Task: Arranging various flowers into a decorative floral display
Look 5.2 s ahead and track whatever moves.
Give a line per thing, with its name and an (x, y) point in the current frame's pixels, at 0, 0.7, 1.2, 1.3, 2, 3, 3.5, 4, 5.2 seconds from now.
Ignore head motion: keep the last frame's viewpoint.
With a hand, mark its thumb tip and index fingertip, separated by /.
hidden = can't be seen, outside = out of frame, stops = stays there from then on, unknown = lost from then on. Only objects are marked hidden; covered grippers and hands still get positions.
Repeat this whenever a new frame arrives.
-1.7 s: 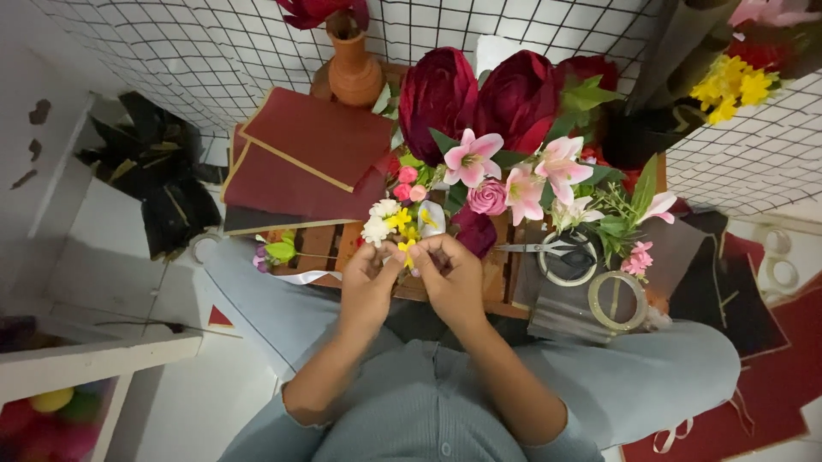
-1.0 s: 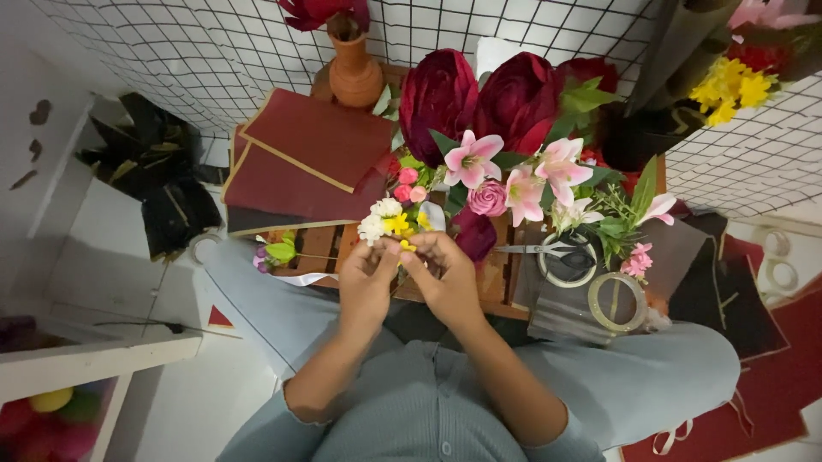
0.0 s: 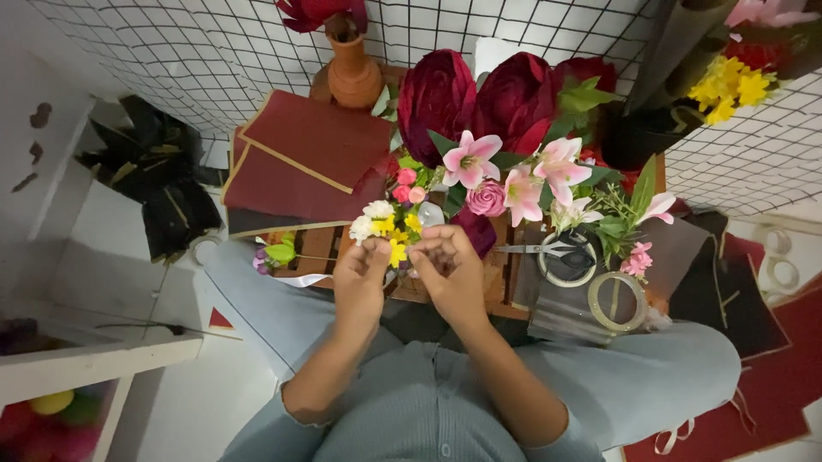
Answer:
small bunch of white and yellow flowers: (384, 228) (395, 233) (399, 237) (400, 238) (393, 233) (379, 227) (381, 227) (391, 229) (404, 240)
left hand: (385, 239)/(389, 248) (400, 247)/(402, 251) (414, 263)/(411, 260) (411, 261)/(408, 260) (399, 255)/(401, 257) (382, 242)/(382, 248) (385, 241)/(385, 244) (398, 247)/(400, 250) (410, 262)/(413, 263)
right hand: (410, 255)/(420, 238) (406, 257)/(425, 235) (415, 249)/(428, 235) (421, 244)/(433, 233) (423, 244)/(436, 231) (414, 255)/(429, 231) (401, 263)/(421, 230) (419, 248)/(436, 226) (420, 246)/(436, 228)

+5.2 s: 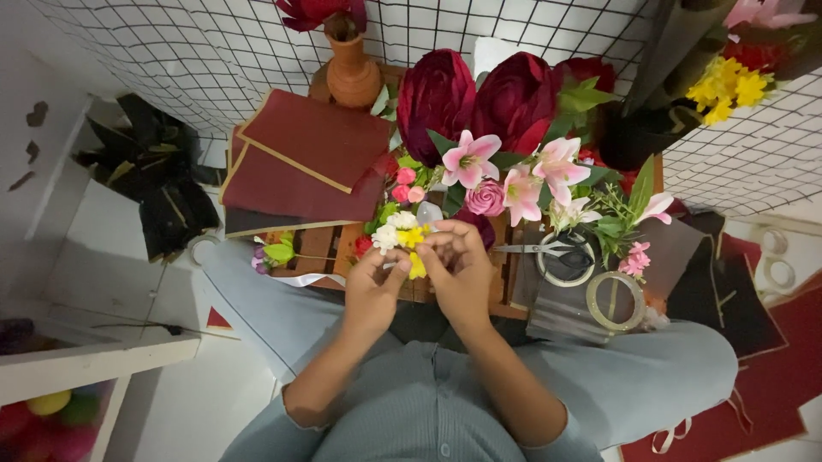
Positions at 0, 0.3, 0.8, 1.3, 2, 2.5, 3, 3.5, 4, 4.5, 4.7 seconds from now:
small bunch of white and yellow flowers: (403, 239) (395, 230) stops
left hand: (409, 261)/(412, 262) (400, 251)/(403, 252) (397, 248)/(400, 251) (393, 249)/(396, 249) (391, 248)/(394, 249) (394, 246)/(397, 248) (408, 249)/(408, 259) (406, 254)/(400, 258) (395, 247)/(395, 251) stops
right hand: (419, 245)/(436, 227) (408, 258)/(411, 251) (410, 253)/(415, 245) (417, 246)/(418, 246) (404, 256)/(406, 262) (405, 255)/(407, 263) (414, 249)/(414, 256) (416, 248)/(415, 257) (405, 260)/(409, 268) (411, 252)/(412, 259) (415, 249)/(412, 257)

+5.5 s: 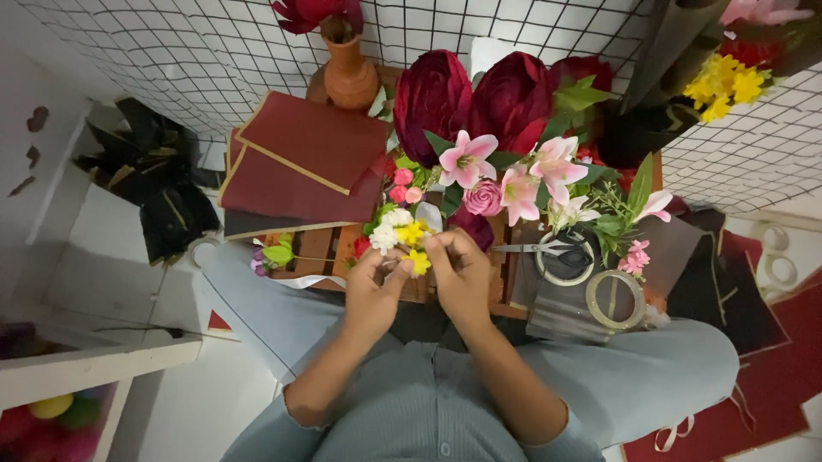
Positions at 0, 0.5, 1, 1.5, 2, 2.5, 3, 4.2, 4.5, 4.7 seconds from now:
left hand: (412, 260)/(412, 261) (413, 261)/(412, 264) (417, 269)/(413, 275) (416, 270)/(412, 276) (417, 257)/(393, 245) (409, 255)/(401, 254) (399, 248)/(401, 257) (402, 253)/(403, 256) (407, 254)/(406, 260) (406, 258)/(400, 267)
right hand: (428, 238)/(424, 251) (415, 247)/(414, 256) (428, 238)/(425, 253) (426, 243)/(424, 262) (415, 248)/(411, 254) (419, 248)/(416, 248) (410, 251)/(407, 248) (425, 241)/(424, 248) (415, 247)/(416, 253) (416, 246)/(416, 253)

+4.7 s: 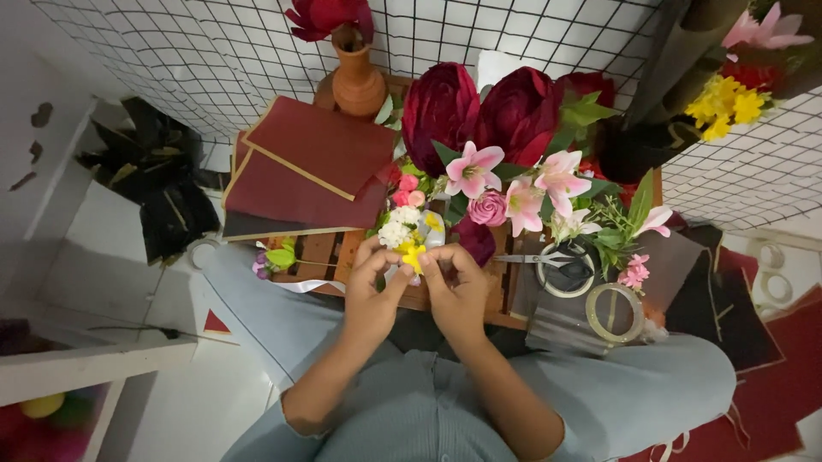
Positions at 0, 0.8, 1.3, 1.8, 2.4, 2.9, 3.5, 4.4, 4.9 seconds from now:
left hand: (412, 265)/(406, 274) (414, 266)/(414, 272) (413, 268)/(407, 271) (415, 260)/(407, 267) (402, 258)/(399, 271) (406, 264)/(412, 272) (406, 263)/(400, 264) (397, 256)/(405, 266) (407, 261)/(411, 271)

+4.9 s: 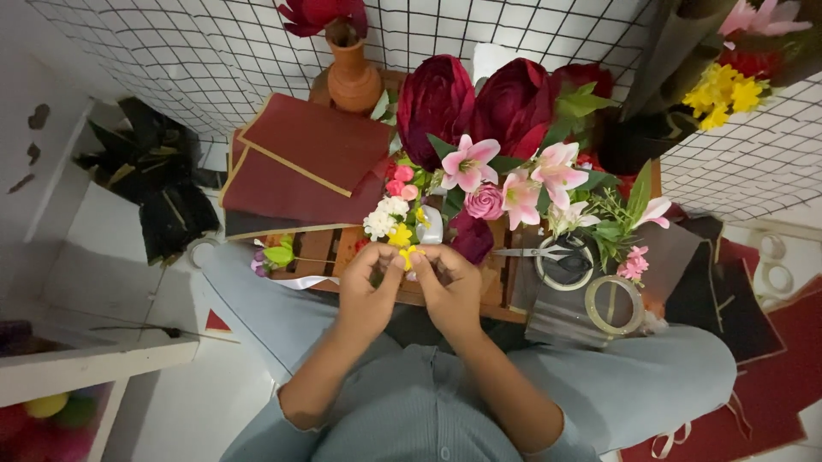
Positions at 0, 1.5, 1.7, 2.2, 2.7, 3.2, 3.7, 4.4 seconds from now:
left hand: (403, 255)/(407, 266) (396, 255)/(402, 258) (399, 254)/(405, 261) (408, 268)/(403, 252) (406, 260)/(404, 251) (403, 258)/(391, 241) (397, 257)/(392, 245) (404, 267)/(401, 253)

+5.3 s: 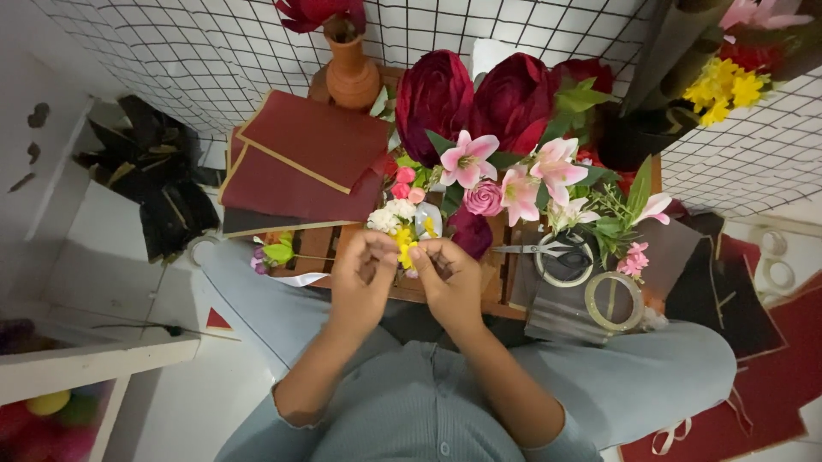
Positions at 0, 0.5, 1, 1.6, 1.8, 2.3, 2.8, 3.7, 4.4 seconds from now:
right hand: (414, 251)/(409, 254) (415, 250)/(409, 255) (420, 245)/(412, 253) (399, 263)/(405, 240) (416, 254)/(414, 243) (426, 246)/(421, 253) (424, 241)/(420, 246) (415, 247)/(410, 257) (417, 248)/(410, 256)

